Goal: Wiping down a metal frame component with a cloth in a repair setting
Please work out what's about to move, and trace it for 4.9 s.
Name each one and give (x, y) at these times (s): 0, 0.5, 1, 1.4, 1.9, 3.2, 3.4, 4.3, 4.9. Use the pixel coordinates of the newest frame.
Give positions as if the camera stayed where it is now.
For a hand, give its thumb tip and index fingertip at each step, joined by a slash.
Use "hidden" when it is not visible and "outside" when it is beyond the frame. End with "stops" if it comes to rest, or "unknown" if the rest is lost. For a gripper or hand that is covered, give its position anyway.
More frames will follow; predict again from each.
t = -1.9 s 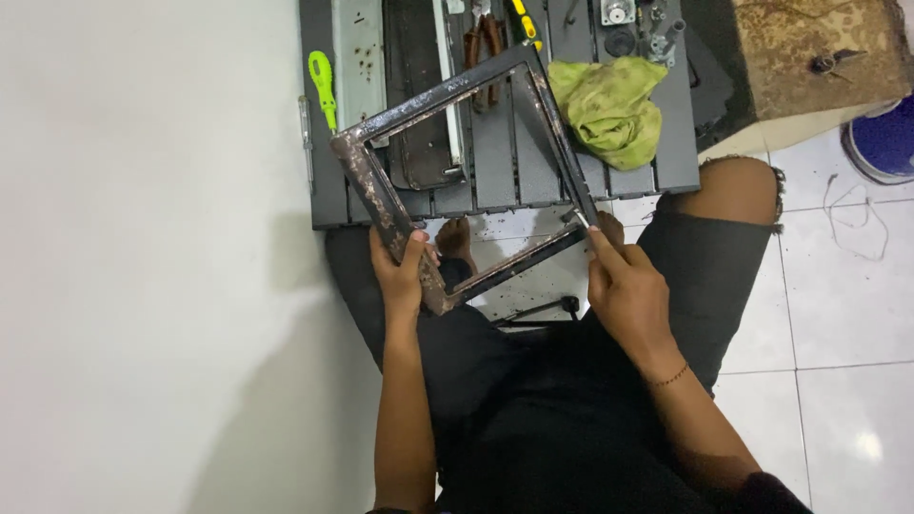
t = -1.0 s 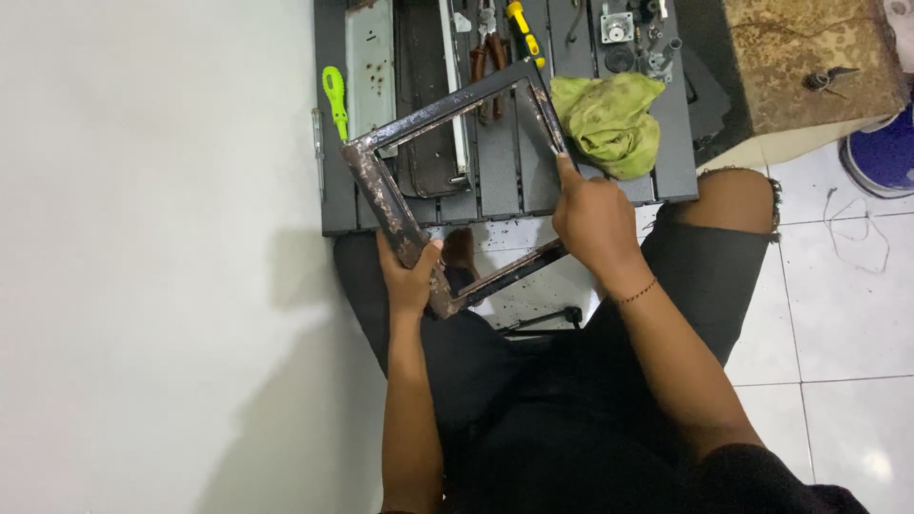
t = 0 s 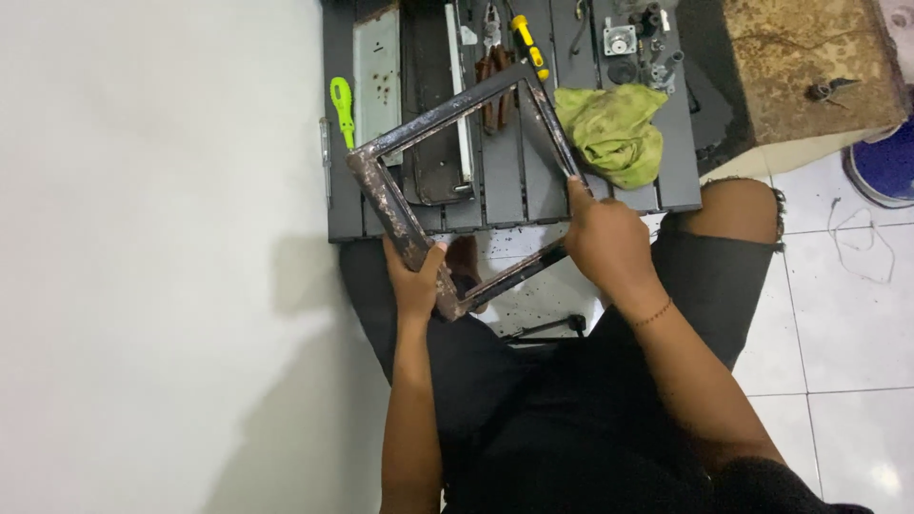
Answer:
black-handled scraping tool: (571, 177) (576, 178) (545, 110) (541, 102) (559, 156) (547, 118) (559, 134) (567, 162) (577, 178)
left hand: (446, 247)/(395, 222) (444, 250)/(414, 226) (441, 249)/(411, 223) (447, 250)/(403, 219) (453, 250)/(407, 220) (451, 253)/(404, 223) (452, 254)/(404, 223) (450, 251)/(404, 219) (447, 254)/(419, 226)
right hand: (580, 214)/(573, 178) (584, 216)/(576, 178) (557, 147)/(547, 112) (550, 141)/(542, 105) (573, 194)/(561, 158) (560, 161)/(549, 124) (573, 173)/(560, 141) (578, 210)/(571, 164) (589, 221)/(579, 180)

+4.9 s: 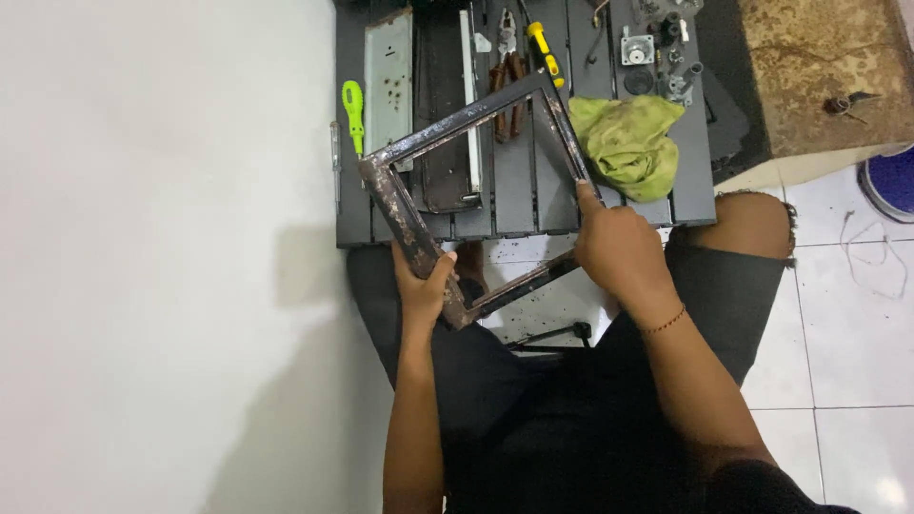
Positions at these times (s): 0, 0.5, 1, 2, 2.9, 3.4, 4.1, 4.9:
black-handled scraping tool: (581, 183) (578, 185) (577, 170) (581, 184) (546, 102) (586, 235) (600, 235) (602, 238)
left hand: (449, 258)/(421, 229) (448, 258)/(421, 231) (453, 256)/(416, 222) (454, 255)/(412, 223) stops
right hand: (593, 226)/(583, 185) (590, 228)/(582, 185) (588, 214)/(579, 169) (590, 227)/(582, 186) (557, 145)/(550, 109) (595, 274)/(587, 231) (609, 276)/(600, 232) (610, 277)/(599, 237)

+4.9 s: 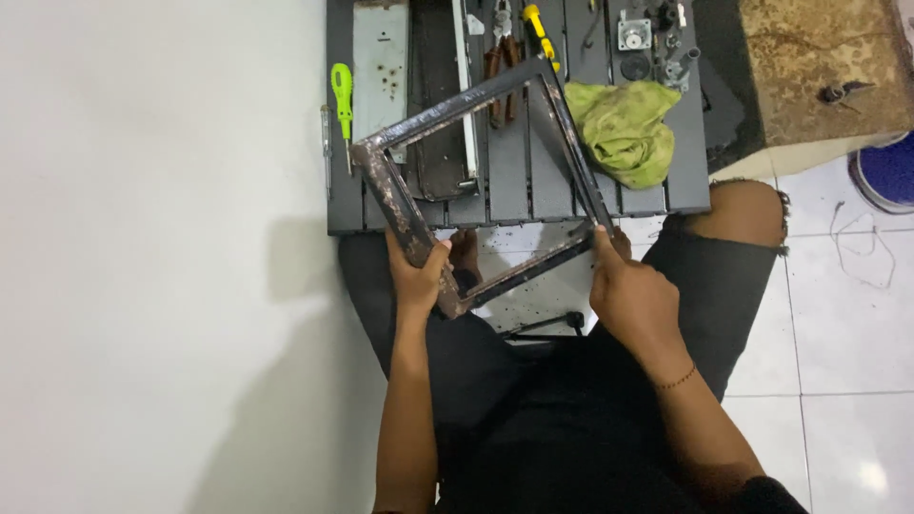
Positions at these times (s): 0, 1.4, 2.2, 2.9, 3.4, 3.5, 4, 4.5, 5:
black-handled scraping tool: (598, 228) (594, 215) (589, 202) (590, 206) (568, 156) (563, 147) (554, 129) (550, 99) (548, 106)
right hand: (606, 268)/(596, 228) (604, 254)/(593, 216) (596, 244)/(588, 206) (596, 246)/(588, 209) (577, 195)/(569, 160) (570, 185)/(564, 150) (566, 161)/(555, 128) (558, 141)/(551, 107) (559, 148)/(551, 115)

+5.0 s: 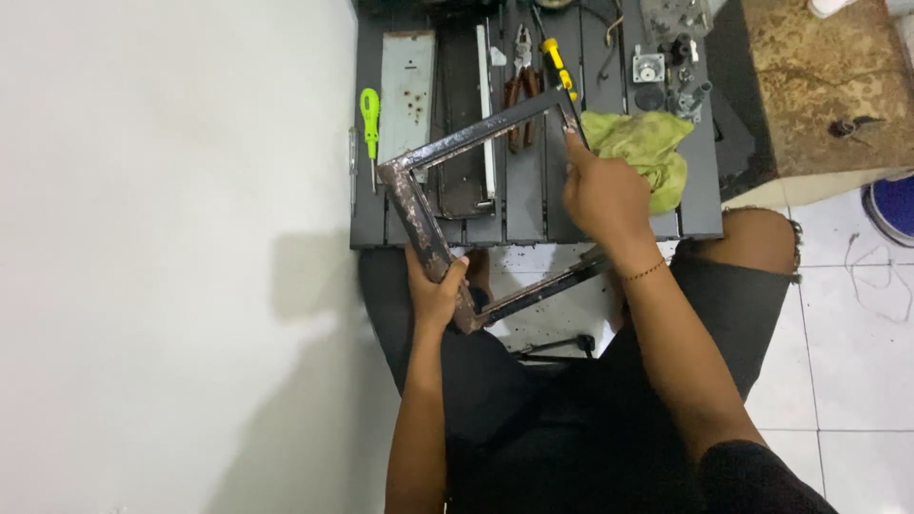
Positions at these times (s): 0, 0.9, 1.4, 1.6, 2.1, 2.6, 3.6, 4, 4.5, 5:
black-handled scraping tool: (568, 130) (607, 234) (578, 160) (570, 136) (566, 134) (598, 207) (570, 126) (581, 161) (578, 144) (568, 134)
right hand: (579, 170)/(571, 138) (614, 276)/(606, 237) (588, 196)/(579, 165) (581, 173)/(571, 142) (576, 172)/(568, 141) (605, 245)/(597, 208) (577, 164)/(568, 135) (591, 196)/(581, 167) (586, 178)/(579, 150) (579, 172)/(569, 141)

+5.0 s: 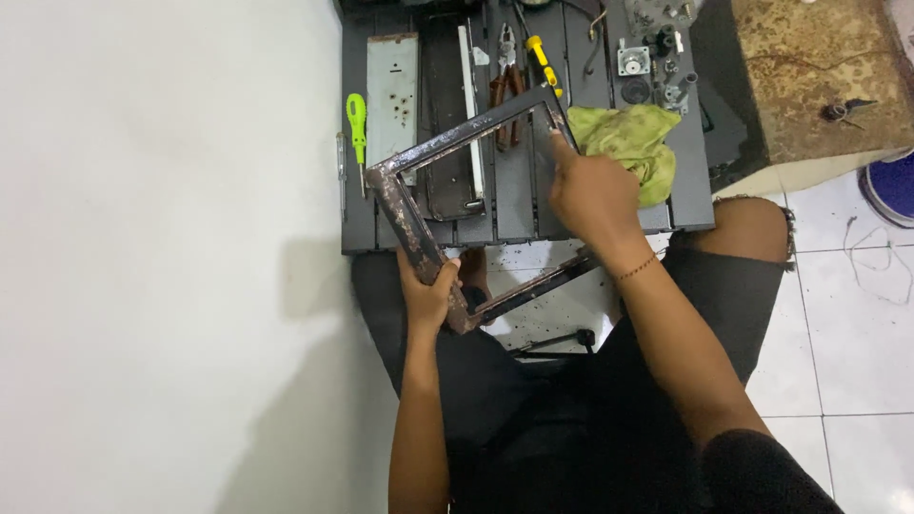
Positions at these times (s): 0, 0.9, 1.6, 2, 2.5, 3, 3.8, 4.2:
black-handled scraping tool: (554, 133) (561, 137) (591, 145) (583, 145) (585, 148) (582, 143) (574, 141) (567, 133)
right hand: (567, 170)/(556, 140) (571, 175)/(562, 144) (586, 152)/(574, 127) (584, 153)/(571, 126) (584, 158)/(570, 134) (580, 149)/(570, 124) (572, 149)/(562, 125) (566, 142)/(561, 114)

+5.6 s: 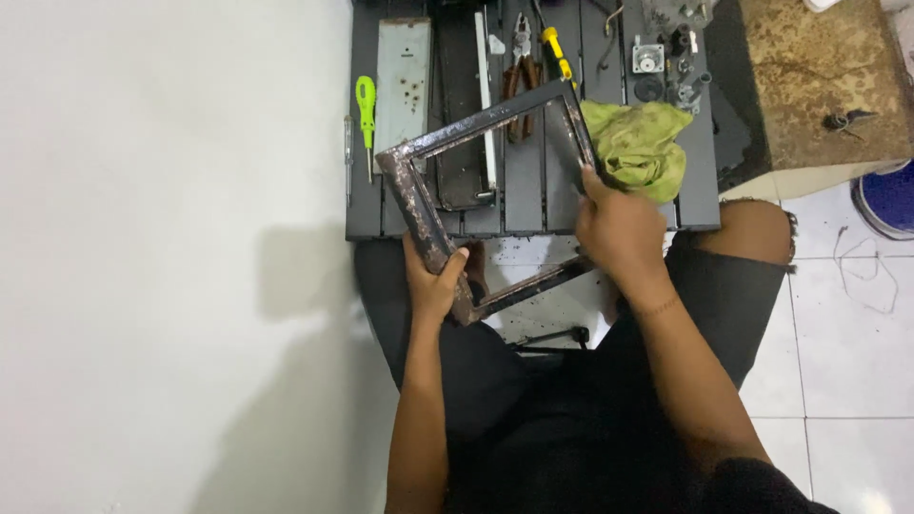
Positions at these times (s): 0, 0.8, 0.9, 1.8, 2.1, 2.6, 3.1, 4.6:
black-handled scraping tool: (586, 168) (583, 162) (574, 138) (584, 167) (604, 246) (611, 238) (597, 193) (672, 257)
right hand: (588, 201)/(584, 172) (586, 196)/(584, 166) (576, 170)/(575, 142) (586, 204)/(584, 170) (611, 283)/(605, 246) (612, 270)/(608, 234) (597, 227)/(593, 191) (686, 239)/(660, 250)

